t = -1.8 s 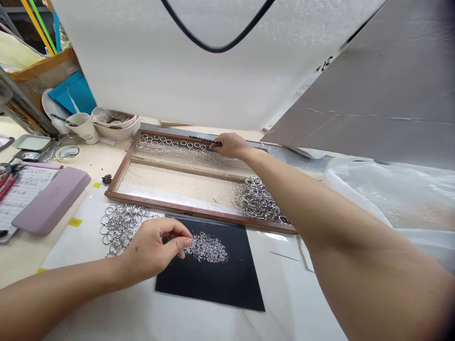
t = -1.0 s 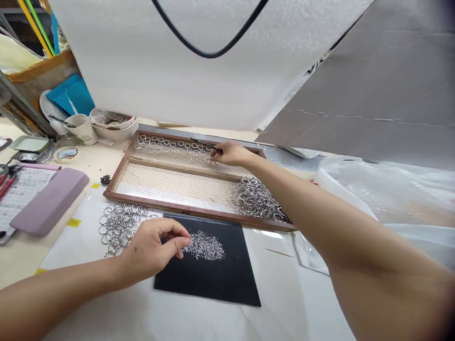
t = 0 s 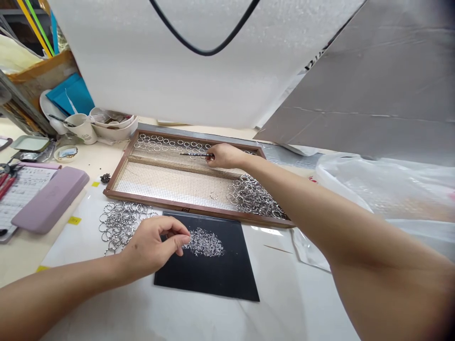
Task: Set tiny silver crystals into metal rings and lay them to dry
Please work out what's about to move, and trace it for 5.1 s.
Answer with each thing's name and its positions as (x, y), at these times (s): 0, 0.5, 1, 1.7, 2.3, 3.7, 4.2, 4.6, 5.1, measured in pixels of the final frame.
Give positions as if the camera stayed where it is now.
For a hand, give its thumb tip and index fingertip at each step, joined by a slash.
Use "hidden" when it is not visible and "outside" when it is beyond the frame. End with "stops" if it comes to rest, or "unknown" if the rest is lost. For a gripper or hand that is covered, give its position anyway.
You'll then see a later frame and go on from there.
long black patterned brush: (203, 155) (212, 146) (212, 145) (221, 154) (221, 152) hidden (209, 149) (205, 154) (205, 154)
right hand: (210, 164)/(211, 165) (216, 157)/(215, 156) (214, 155)/(213, 156) (223, 163)/(222, 163) (221, 162)/(222, 164) unknown

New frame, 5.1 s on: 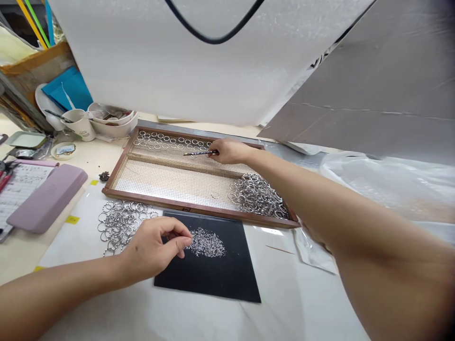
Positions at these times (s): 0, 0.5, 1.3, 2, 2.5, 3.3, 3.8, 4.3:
long black patterned brush: (206, 152) (205, 153) (224, 142) (231, 142) (236, 141) (235, 150) (239, 143) (235, 145)
right hand: (211, 158)/(211, 160) (211, 158)/(213, 161) (227, 154)/(225, 153) unknown

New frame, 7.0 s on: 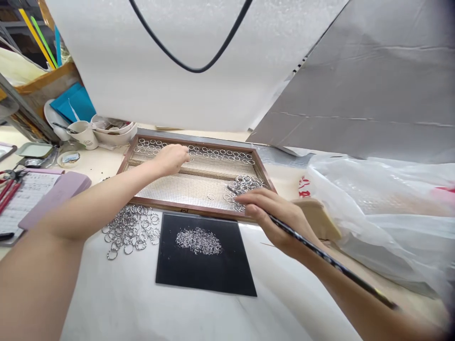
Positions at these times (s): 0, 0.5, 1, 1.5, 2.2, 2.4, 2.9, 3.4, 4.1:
long black patterned brush: (302, 241) (319, 262) (319, 259) (319, 256) (313, 254) (313, 252) stops
right hand: (249, 204)/(236, 202) (288, 241)/(265, 233) unknown

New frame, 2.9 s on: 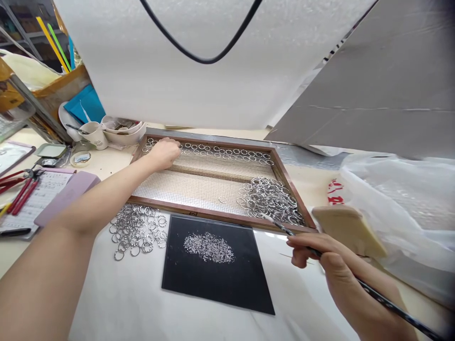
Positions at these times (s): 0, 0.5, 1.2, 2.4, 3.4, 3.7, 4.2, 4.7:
left hand: (170, 157)/(173, 159) (161, 152)/(169, 152) (176, 159)/(174, 156) (181, 152)/(179, 151) (181, 154)/(180, 149) (181, 158)/(181, 155) (177, 155)/(177, 151) (177, 166)/(178, 159)

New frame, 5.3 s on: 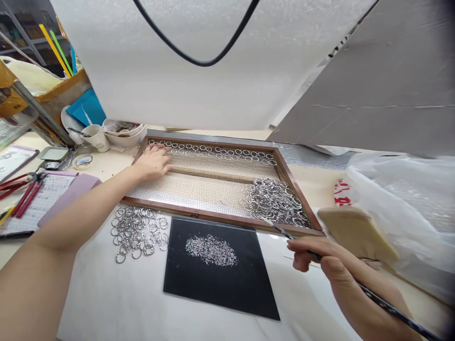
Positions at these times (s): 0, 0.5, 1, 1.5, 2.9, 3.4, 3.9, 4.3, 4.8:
long black patterned brush: (350, 278) (347, 277) (347, 284) (341, 282) (341, 330) (343, 337) (371, 335) outside (334, 339)
small silver metal ring: hidden hidden hidden hidden hidden (238, 186) (244, 225) (253, 288) (248, 276)
left hand: (174, 166)/(173, 159) (151, 170)/(154, 174) (163, 165)/(160, 156) (163, 163)/(161, 156) (216, 192)/(220, 203) (215, 192)/(217, 199) (223, 206)/(226, 212) (245, 296)/(251, 305) (244, 286)/(245, 285)
right hand: (322, 256)/(295, 249) (309, 257)/(300, 251) (305, 261)/(297, 255) (299, 260)/(292, 254) (298, 283)/(284, 272) (296, 281)/(282, 271) (305, 272)/(292, 262) (253, 279)/(257, 269) (241, 269)/(250, 263)

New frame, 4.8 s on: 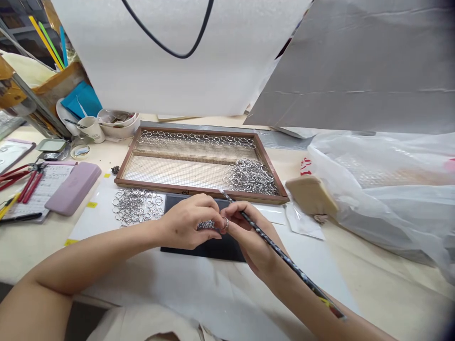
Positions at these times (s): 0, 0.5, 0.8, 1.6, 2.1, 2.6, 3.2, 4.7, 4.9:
long black patterned brush: (277, 250) (279, 253) (314, 223) (322, 226) (322, 228) (311, 253) (307, 267) (306, 261) (307, 262)
small silver metal ring: (225, 224) (205, 221) (209, 234) (213, 234) (213, 233) (211, 228) (210, 231) stops
left hand: (222, 230)/(223, 230) (206, 226)/(202, 227) (209, 239)/(205, 240) (212, 237)/(210, 244) (212, 235)/(209, 241) (211, 232)/(208, 234) (207, 233)/(208, 237) stops
right hand: (220, 219)/(227, 216) (229, 216)/(227, 212) (258, 207)/(244, 205) (243, 223)/(249, 226) (244, 221)/(249, 224) (246, 236)/(244, 235) (239, 240)/(236, 239) stops

